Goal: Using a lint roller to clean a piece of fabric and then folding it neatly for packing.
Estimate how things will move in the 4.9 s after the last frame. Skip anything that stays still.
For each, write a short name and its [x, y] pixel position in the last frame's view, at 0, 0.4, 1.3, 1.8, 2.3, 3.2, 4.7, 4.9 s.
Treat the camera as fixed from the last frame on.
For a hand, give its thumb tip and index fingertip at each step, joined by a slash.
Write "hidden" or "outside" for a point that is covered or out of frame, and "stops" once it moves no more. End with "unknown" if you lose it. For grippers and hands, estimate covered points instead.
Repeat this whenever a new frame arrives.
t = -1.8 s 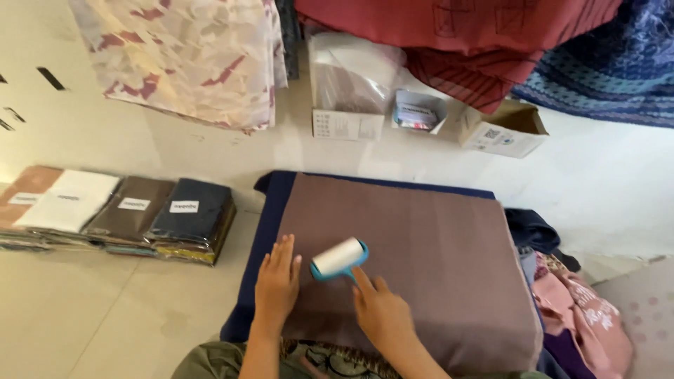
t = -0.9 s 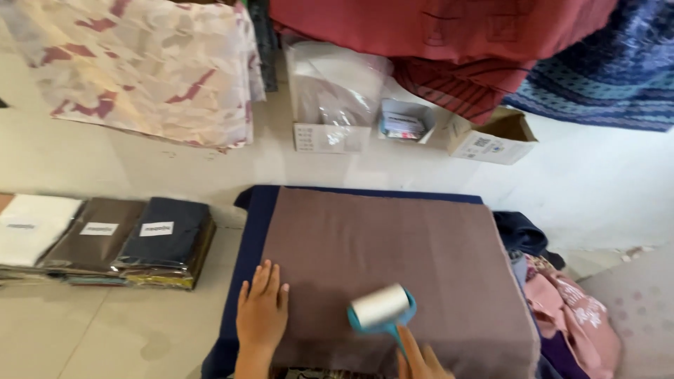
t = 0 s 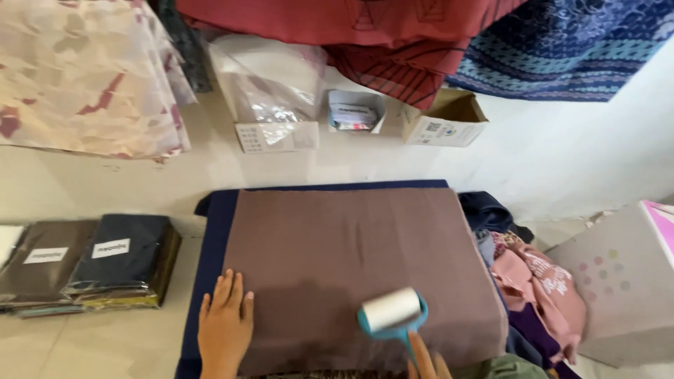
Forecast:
blue lint roller with white roll: [351, 226] [349, 194] [388, 192] [445, 330] [413, 191] [446, 209] [470, 131] [470, 131]
left hand: [250, 298]/[239, 275] [247, 298]/[235, 278] [246, 299]/[235, 278] [246, 297]/[236, 275] [242, 298]/[231, 278] [239, 299]/[228, 278] [242, 216]/[226, 208] [241, 206]/[227, 201]

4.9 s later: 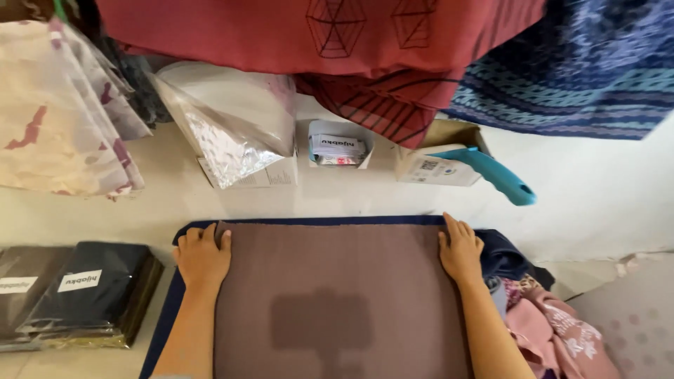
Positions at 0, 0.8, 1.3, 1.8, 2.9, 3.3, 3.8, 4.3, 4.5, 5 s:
mauve-brown fabric: [337, 303] [331, 319] [335, 372] [336, 378] [346, 367] [345, 364] [342, 365] outside outside outside
left hand: [225, 234]/[211, 228] [197, 244]/[193, 234] [157, 374]/[161, 375] outside [266, 350]/[266, 321] [235, 329]/[231, 303] [208, 307]/[205, 299] [163, 352]/[164, 352] [155, 370]/[152, 375] outside
right hand: [443, 234]/[445, 214] [470, 245]/[476, 235] outside/[504, 365] outside [428, 330]/[424, 301] [440, 328]/[446, 295] [471, 314]/[467, 291] [487, 328]/[493, 320] [464, 339]/[485, 312] outside

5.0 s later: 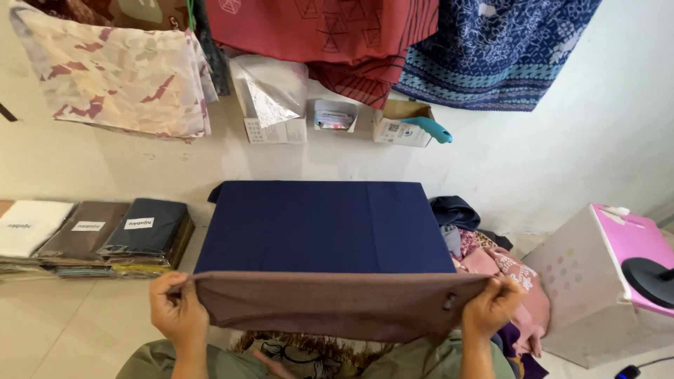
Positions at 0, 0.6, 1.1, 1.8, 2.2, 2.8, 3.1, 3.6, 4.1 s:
blue lint roller with white roll: [428, 126] [428, 126] [428, 126] [428, 126] [420, 117] [342, 203] [331, 183] [372, 195] [388, 225]
mauve-brown fabric: [335, 302] [331, 221] [325, 225] [330, 235] stops
left hand: [183, 274]/[184, 275] [223, 151]/[220, 154] [299, 182]/[296, 169] [263, 198]/[252, 186] stops
right hand: [499, 277]/[499, 279] [446, 155]/[451, 159] [347, 186]/[348, 182] [423, 208]/[422, 196] [423, 120]/[430, 113] [349, 222]/[350, 205] [334, 200]/[337, 186] [375, 213]/[378, 197] [393, 248]/[395, 227]

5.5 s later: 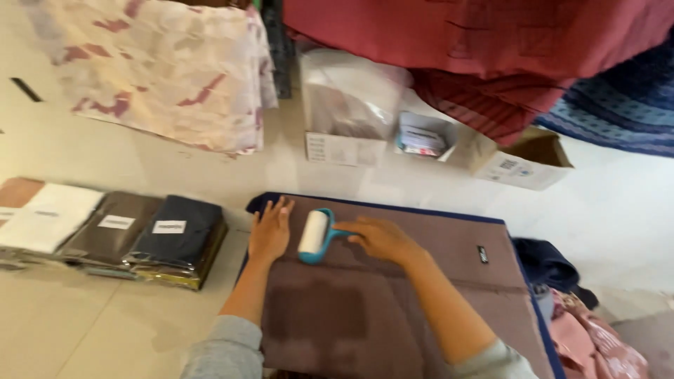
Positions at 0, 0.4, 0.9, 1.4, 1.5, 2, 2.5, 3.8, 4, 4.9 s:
blue lint roller with white roll: [321, 235] [409, 236] [532, 278] [575, 162] [556, 157] [551, 168] stops
mauve-brown fabric: [392, 286] [392, 286] [392, 286] [392, 286] [392, 286] [392, 286] [392, 286] [387, 251] [384, 255] [389, 249]
left hand: [282, 211]/[291, 201] [296, 220]/[289, 202] [297, 220]/[290, 202] [301, 220]/[292, 201] [302, 220]/[292, 201] [351, 300]/[352, 272] [266, 362]/[295, 331] [285, 199]/[279, 205] [283, 214]/[276, 212] [289, 198]/[282, 204]
right hand: [352, 237]/[337, 226] [439, 240]/[422, 229] [574, 289]/[551, 273] [605, 211]/[604, 178] [580, 196]/[583, 166] [452, 358]/[462, 315] outside/[521, 368] [513, 236]/[514, 237] [504, 239]/[506, 247] [499, 233]/[504, 221]

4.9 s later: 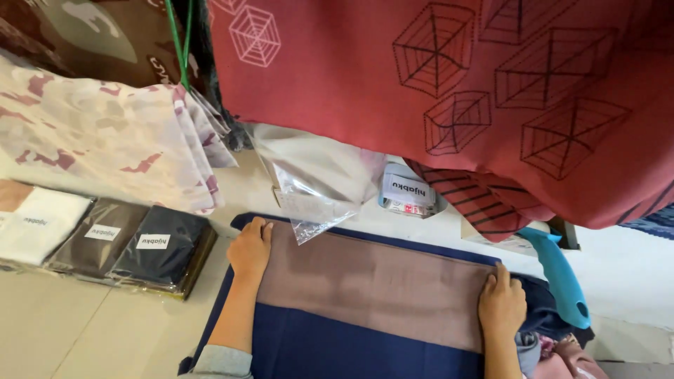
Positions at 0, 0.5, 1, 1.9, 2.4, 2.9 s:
blue lint roller with white roll: [549, 258] [549, 258] [549, 258] [549, 258] [549, 258] [554, 239]
mauve-brown fabric: [371, 284] [367, 287] [362, 347] stops
left hand: [268, 225]/[262, 230] [251, 232]/[253, 231] [228, 270]/[224, 265] [315, 339]/[314, 307] [280, 320]/[250, 284] [295, 316]/[282, 277]
right hand: [491, 277]/[499, 264] [510, 290]/[508, 285] [534, 343]/[532, 328] [434, 346]/[443, 319] [526, 341]/[527, 323] [552, 288]/[575, 251]

